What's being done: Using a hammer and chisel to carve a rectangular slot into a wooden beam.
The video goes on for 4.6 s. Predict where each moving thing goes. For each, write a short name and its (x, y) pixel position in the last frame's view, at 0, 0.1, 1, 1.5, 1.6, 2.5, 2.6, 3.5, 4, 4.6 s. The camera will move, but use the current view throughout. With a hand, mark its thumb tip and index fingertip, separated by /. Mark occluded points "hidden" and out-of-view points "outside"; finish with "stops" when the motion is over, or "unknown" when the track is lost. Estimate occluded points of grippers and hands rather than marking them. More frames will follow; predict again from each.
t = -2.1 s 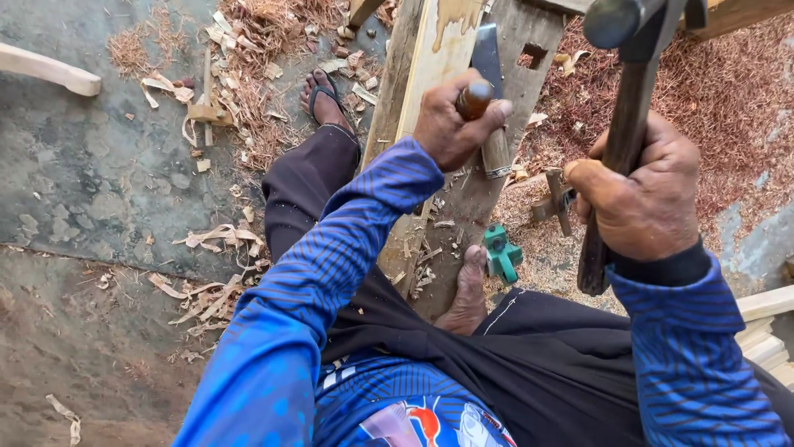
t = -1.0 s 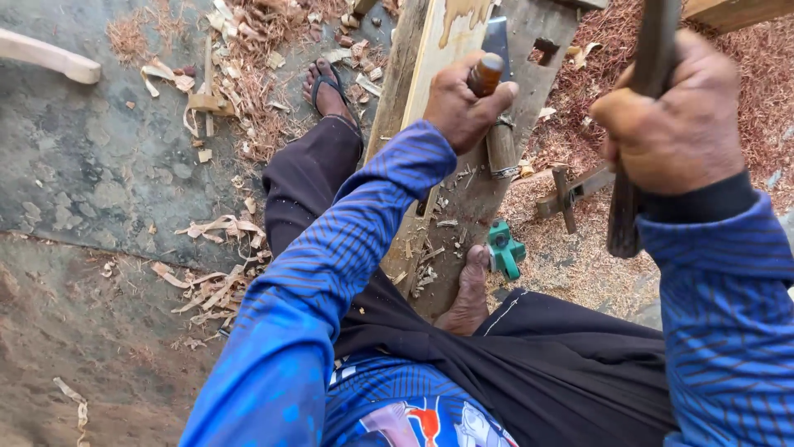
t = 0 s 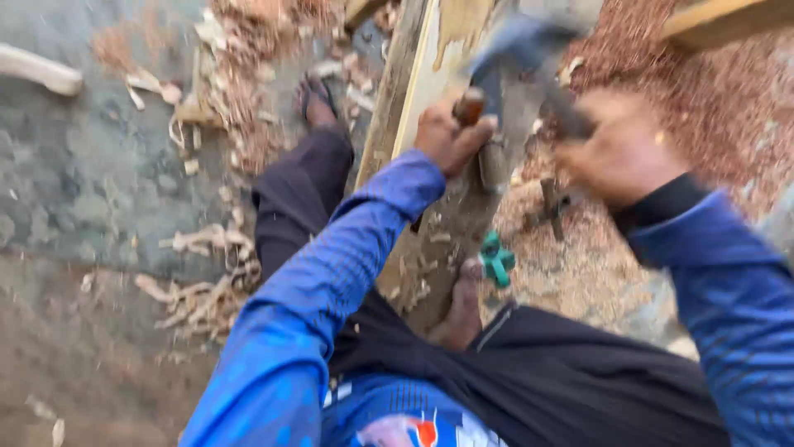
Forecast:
claw hammer with wooden handle: (564, 109) (660, 67) (520, 159) (561, 222) (565, 230) (628, 332) (480, 272) (506, 319) (538, 315) (610, 337)
narrow chisel with orange-brown handle: (466, 112) (473, 90) (461, 111) (495, 104) (426, 126) (429, 199) (418, 212) (434, 213) (430, 181) (453, 238)
left hand: (492, 112)/(480, 102) (496, 111)/(485, 96) (486, 128)/(478, 121) (520, 129)/(499, 135) (482, 136)/(452, 147) (473, 202)/(449, 197) (477, 202)/(457, 188) (483, 222)/(455, 217) (475, 190)/(453, 194) (492, 238)/(469, 237)
right hand: (565, 142)/(575, 127) (564, 133)/(579, 114) (515, 200)/(517, 184) (519, 253)/(533, 243) (514, 256)/(533, 250) (612, 376)/(649, 299) (478, 305)/(483, 252) (470, 329)/(479, 318) (530, 329)/(515, 313) (551, 308)/(529, 276)

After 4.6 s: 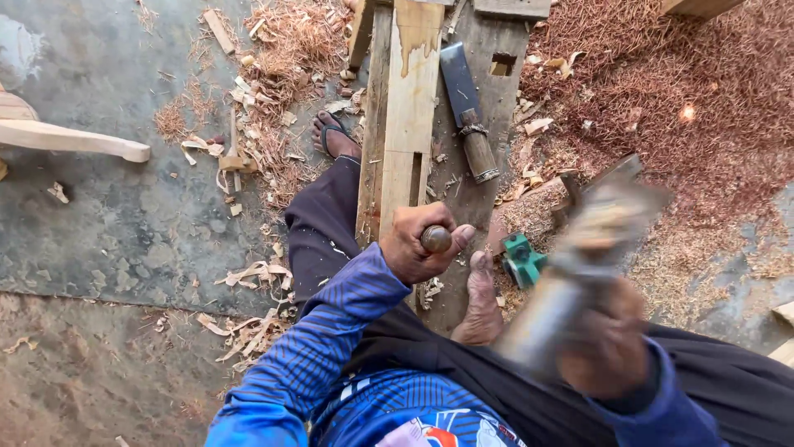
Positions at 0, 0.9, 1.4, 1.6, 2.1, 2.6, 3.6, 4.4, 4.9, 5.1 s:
claw hammer with wooden handle: (583, 304) (516, 246) (508, 222) (531, 150) (566, 91) (526, 117) (529, 212) (481, 157) (475, 134) (479, 162)
narrow chisel with orange-brown handle: (433, 240) (439, 161) (428, 130) (425, 132) (424, 113) (423, 118) (374, 90) (406, 141) (394, 122) (391, 141)
left hand: (468, 235)/(448, 237) (466, 169)/(448, 172) (468, 143)/(449, 150) (465, 141)/(449, 147) (466, 122)/(453, 123) (462, 130)/(451, 135) (456, 96)/(447, 106) (462, 136)/(456, 127) (455, 126)/(446, 117) (458, 150)/(449, 139)
right hand: (514, 280)/(504, 262) (520, 252)/(491, 262) (505, 234)/(490, 244) (525, 168)/(521, 182) (532, 56)/(537, 99) (512, 105)/(521, 117) (503, 230)/(509, 236) (489, 161)/(497, 147) (473, 161)/(475, 148) (469, 189)/(467, 168)

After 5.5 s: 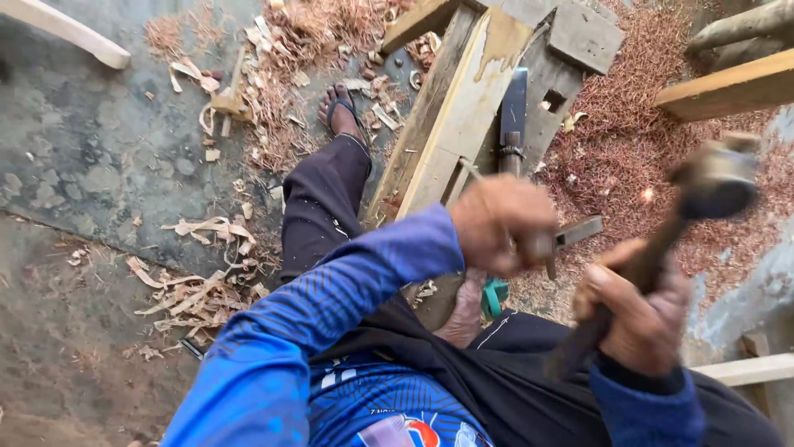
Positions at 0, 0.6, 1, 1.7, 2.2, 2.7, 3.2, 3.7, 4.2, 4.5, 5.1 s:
claw hammer with wooden handle: (651, 255) outside outside (714, 353) (613, 312) (643, 319) (579, 310) (540, 288) (598, 282) (610, 271) (628, 250)
narrow chisel with orange-brown handle: (521, 233) (459, 304) (480, 281) stops
wide chisel with thick wooden handle: (511, 147) (511, 147) (536, 140) (524, 197) (518, 202) (502, 230) (496, 251) (489, 216) (505, 178) (501, 167) (494, 166)
left hand: (537, 258)/(538, 241) (468, 275)/(481, 273) (530, 183)/(524, 174) (557, 203)/(543, 179) (549, 206)/(536, 188) (533, 230)/(520, 213) (528, 244)/(529, 204) (523, 170)/(515, 156) (548, 180)/(530, 164) (540, 173)/(529, 153) (529, 182)/(525, 156)
right hand: (597, 274)/(613, 275) outside outside (654, 337)/(677, 338) (574, 321)/(601, 297) (600, 351)/(679, 306) (566, 344)/(591, 295) (525, 308)/(545, 264) (573, 311)/(624, 249) (578, 309)/(632, 248) (595, 292)/(660, 229)

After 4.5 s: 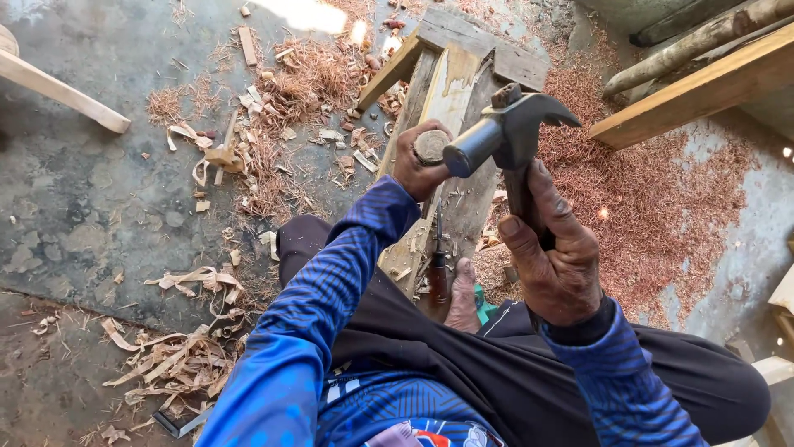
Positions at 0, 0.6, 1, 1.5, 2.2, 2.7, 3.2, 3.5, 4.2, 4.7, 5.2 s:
claw hammer with wooden handle: (521, 189) (527, 161) (472, 201) (526, 161) (541, 164) (505, 203) (481, 223) (491, 214) (486, 197) (483, 254) (500, 306)
wide chisel with thick wooden handle: (431, 149) (425, 117) (426, 154) (410, 134) (407, 143) (429, 159) (417, 186) (416, 162) (399, 169) (407, 130) (452, 139)
left hand: (463, 161)/(452, 148) (456, 171)/(450, 152) (463, 182)/(457, 160) (459, 172)/(449, 158) (472, 176)/(462, 150) (472, 200)/(470, 177) (470, 227)/(477, 188) (468, 195)/(458, 176) (463, 207)/(459, 186) (437, 162)/(429, 155) (460, 171)/(445, 166)
right hand: (507, 228)/(531, 166) (514, 204)/(541, 137) (475, 214)/(470, 167) (516, 209)/(542, 134) (492, 207)/(497, 155) (482, 219)/(491, 174) (472, 244)/(474, 203) (485, 242)/(498, 192) (487, 230)/(490, 181) (463, 263)/(486, 222) (471, 329)/(475, 330)

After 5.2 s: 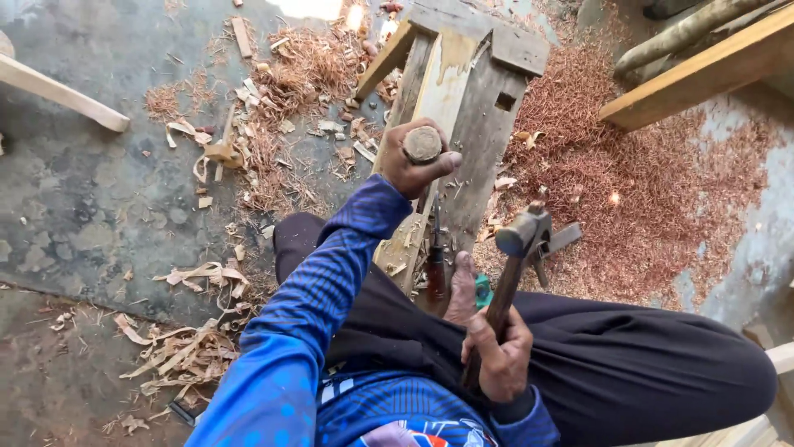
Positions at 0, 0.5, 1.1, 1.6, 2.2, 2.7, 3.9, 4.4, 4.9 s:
claw hammer with wooden handle: (502, 296) (565, 176) (558, 172) (521, 213) (551, 154) (484, 160) (537, 156) (492, 187) (536, 238)
wide chisel with thick wooden handle: (422, 147) (426, 145) (442, 158) (427, 134) (432, 119) (431, 135) (441, 140) (440, 155) (414, 202)
left hand: (458, 157)/(443, 152) (457, 161)/(447, 151) (466, 174)/(456, 164) (458, 143)/(448, 136) (464, 135)/(452, 129) (465, 148)/(461, 129) (468, 154)/(454, 144) (465, 162)/(464, 141) (448, 201)/(435, 195)
right hand: (473, 319)/(478, 319) (552, 229)/(539, 231) (554, 220)/(561, 216) (512, 249)/(511, 257) (540, 200)/(536, 209) (486, 194)/(511, 197) (529, 204)/(535, 208) (489, 217)/(508, 222) (522, 270)/(517, 282)

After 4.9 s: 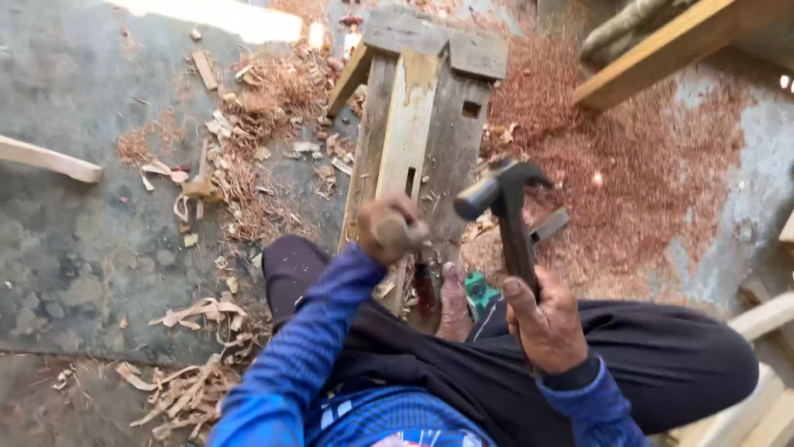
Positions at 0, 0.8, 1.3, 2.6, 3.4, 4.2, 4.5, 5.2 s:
claw hammer with wooden handle: (516, 248) (596, 162) (470, 160) (470, 290) (498, 293) (484, 222) (524, 242) (467, 235)
wide chisel with thick wooden handle: (392, 231) (404, 154) (410, 150) (410, 165) (457, 154) (439, 166) (447, 224) (422, 205)
left hand: (425, 224)/(411, 220) (439, 163)/(423, 159) (438, 161)/(420, 138) (434, 188)/(412, 132) (486, 180)/(473, 150) (456, 190)/(458, 167) (459, 227)/(457, 221) (444, 213)/(448, 189)
right hand: (506, 284)/(507, 294) (583, 215)/(563, 220) (469, 201)/(478, 206) (448, 306)/(444, 290) (461, 305)/(480, 298) (481, 242)/(489, 250) (515, 252)/(502, 259) (462, 255)/(477, 261)

